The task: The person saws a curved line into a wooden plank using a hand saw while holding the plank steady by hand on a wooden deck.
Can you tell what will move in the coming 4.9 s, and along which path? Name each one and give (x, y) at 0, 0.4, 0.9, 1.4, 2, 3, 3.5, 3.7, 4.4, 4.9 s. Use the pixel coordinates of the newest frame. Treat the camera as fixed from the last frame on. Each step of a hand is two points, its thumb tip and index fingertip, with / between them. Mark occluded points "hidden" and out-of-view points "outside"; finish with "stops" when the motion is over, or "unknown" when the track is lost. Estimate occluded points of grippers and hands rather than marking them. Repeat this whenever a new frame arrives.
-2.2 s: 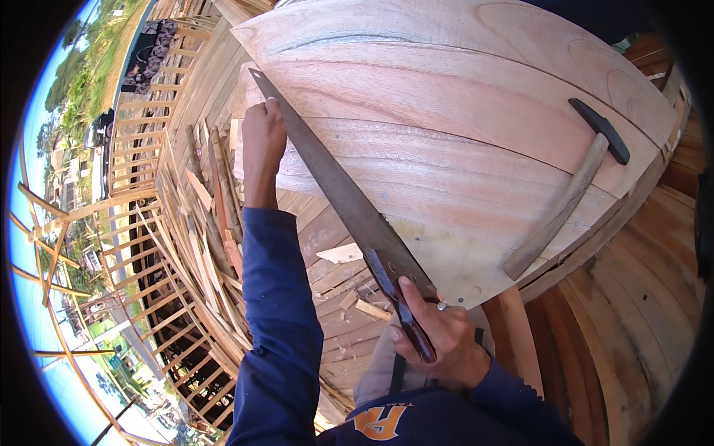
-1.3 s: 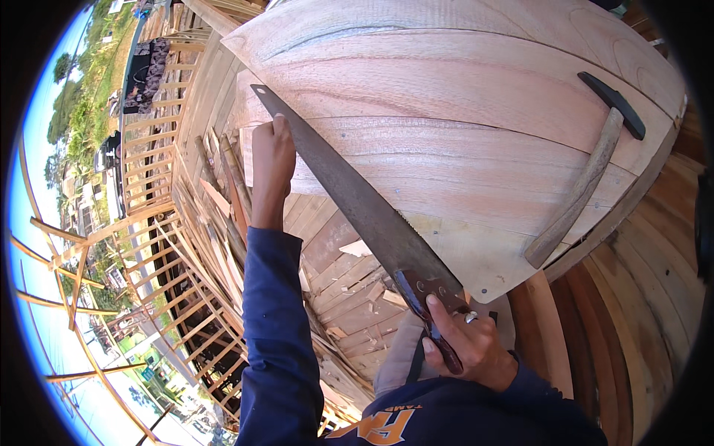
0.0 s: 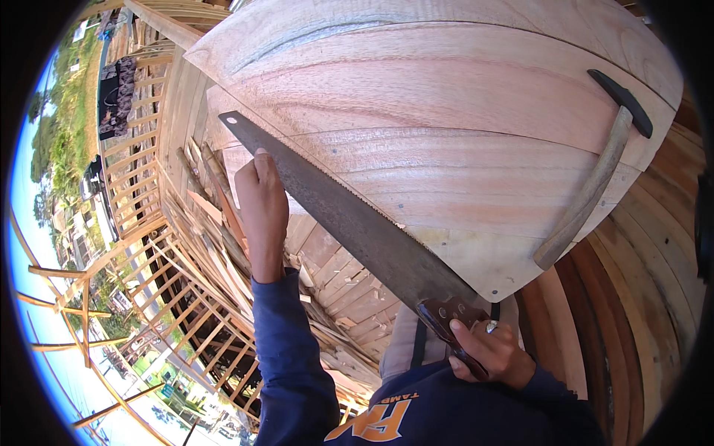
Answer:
hand saw with dark red handle: (365, 236) (341, 220) (371, 235) (358, 229) (315, 194) (269, 153) (338, 203) (349, 216) (267, 155) (367, 227)
left hand: (259, 146)/(268, 181) (232, 115)/(243, 142) (264, 135)/(274, 171) (247, 125)/(258, 158) (214, 93)/(223, 113) (204, 74)/(210, 91) (232, 96)/(244, 121) (245, 114)/(257, 143) (196, 75)/(203, 92) (263, 128)/(274, 163)
right hand: (450, 358)/(452, 320) (410, 337)/(409, 290) (453, 358)/(457, 320) (438, 352)/(439, 310) (386, 299)/(381, 245) (322, 252)/(311, 192) (407, 314)/(407, 261) (439, 337)/(436, 292) (310, 255)/(308, 192) (458, 349)/(461, 311)

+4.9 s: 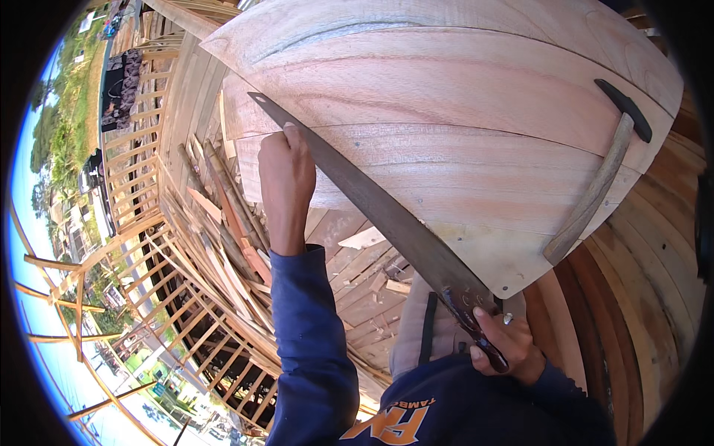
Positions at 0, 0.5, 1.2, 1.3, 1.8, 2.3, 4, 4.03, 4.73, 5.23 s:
hand saw with dark red handle: (390, 221) (265, 128) (390, 218) (364, 198) (313, 152) (389, 218) (286, 128) (290, 129) (399, 214) (394, 167)
left hand: (288, 119)/(294, 155) (214, 50)/(221, 64) (282, 115)/(289, 149) (257, 91)/(269, 120) (226, 67)/(234, 86) (285, 115)/(290, 153) (219, 53)/(222, 74) (218, 57)/(222, 79) (315, 128)/(317, 164) (518, 364)/(516, 332)
right hand: (472, 344)/(477, 305) (308, 207)/(307, 149) (466, 341)/(472, 300) (436, 323)/(440, 276) (372, 264)/(369, 204) (469, 342)/(471, 305) (328, 229)/(323, 167) (342, 238)/(338, 179) (480, 352)/(488, 316) (479, 336)/(488, 307)

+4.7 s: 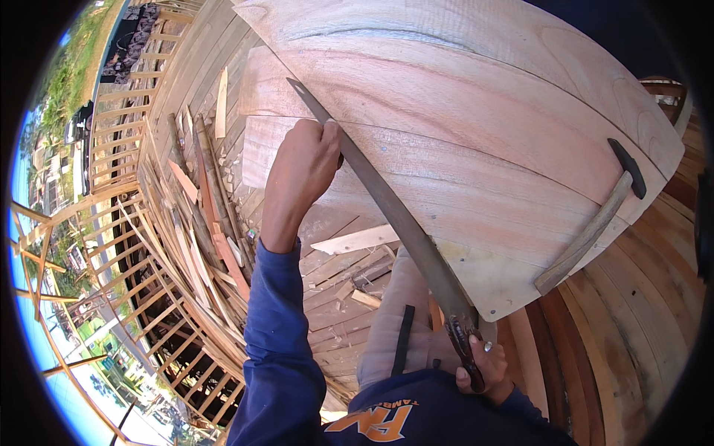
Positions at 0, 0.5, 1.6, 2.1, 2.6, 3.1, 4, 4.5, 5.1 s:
hand saw with dark red handle: (404, 225) (398, 178) (398, 203) (417, 197) (403, 195) (402, 193) (364, 180) (366, 184) (340, 167)
left hand: (335, 122)/(326, 160) (500, 381)/(500, 351) (467, 340)/(469, 310) (480, 368)/(485, 342) (474, 362)/(481, 342) (485, 353)/(480, 331) (448, 318)/(454, 281) (233, 110)/(223, 106) (249, 91)/(253, 104)
right hand: (460, 368)/(472, 334) (459, 353)/(471, 326) (455, 344)/(467, 315) (460, 367)/(471, 337) (464, 371)/(478, 328) (461, 357)/(478, 314) (440, 321)/(456, 270) (441, 315)/(440, 285) (422, 285)/(420, 250)

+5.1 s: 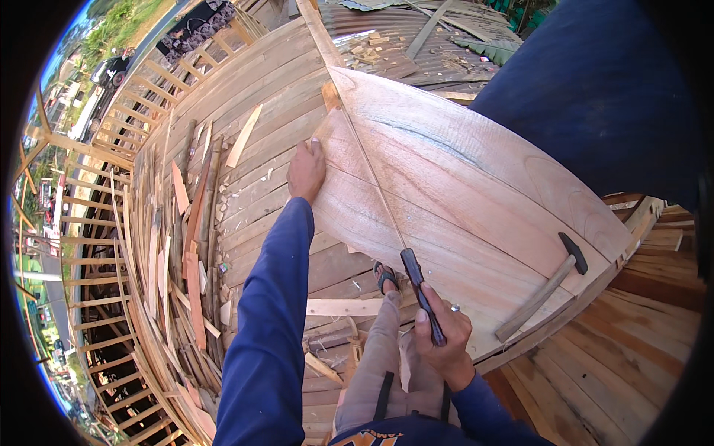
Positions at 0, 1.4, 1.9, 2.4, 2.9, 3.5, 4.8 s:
hand saw with dark red handle: (389, 217) (394, 211) (386, 208) (381, 192) (378, 195) (384, 197) (387, 197)
right hand: (422, 311)/(428, 282) (432, 315)/(431, 294) (428, 322)/(430, 303) (426, 294)/(427, 275) (406, 300)/(416, 257) (412, 294)/(419, 260) (422, 296)/(428, 258)

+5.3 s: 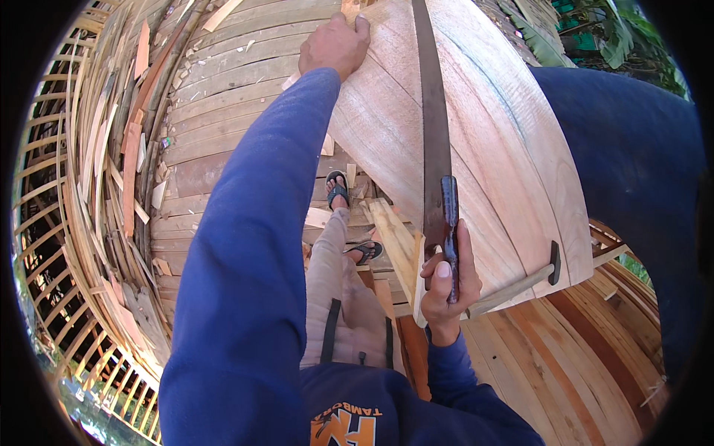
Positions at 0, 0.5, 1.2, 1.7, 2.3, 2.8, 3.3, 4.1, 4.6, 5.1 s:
hand saw with dark red handle: (436, 139) (438, 165) (416, 173) (422, 184) (422, 195) (435, 80) (436, 81) (439, 148) (434, 12) (431, 126)
left hand: (362, 19)/(341, 28) (367, 21)/(343, 31) (349, 14)/(325, 25) (344, 13)/(321, 28) (350, 19)/(326, 28) (356, 21)/(334, 33) (356, 22)/(334, 34) (355, 24)/(334, 36) (359, 26)/(337, 40) (354, 24)/(333, 35)
right hand: (444, 264)/(465, 220) (436, 291)/(459, 252) (409, 294)/(434, 261) (409, 309)/(440, 270) (415, 326)/(442, 293) (437, 209)/(460, 172) (437, 206)/(462, 168) (445, 279)/(470, 242) (443, 104)/(460, 81) (437, 266)/(453, 229)

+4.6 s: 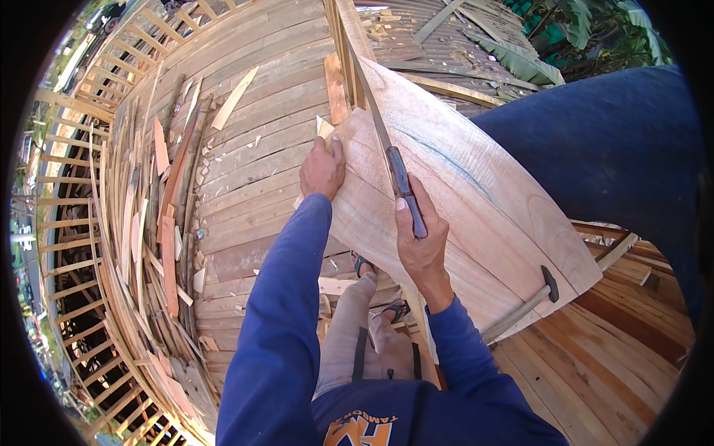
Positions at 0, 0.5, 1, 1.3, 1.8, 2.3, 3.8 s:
hand saw with dark red handle: (380, 128) (402, 215) (386, 138) (373, 110) (408, 243) (402, 140) (380, 175)
left hand: (337, 138)/(325, 150) (334, 136)/(321, 146) (341, 139)/(329, 151) (335, 138)/(323, 149) (330, 133)/(319, 143) (330, 134)/(318, 145) (327, 151)/(316, 154)
right hand: (401, 202)/(413, 176) (425, 314)/(436, 285) (408, 214)/(417, 188) (388, 168)/(399, 137) (421, 346)/(437, 320) (387, 193)/(398, 172) (409, 251)/(416, 233)

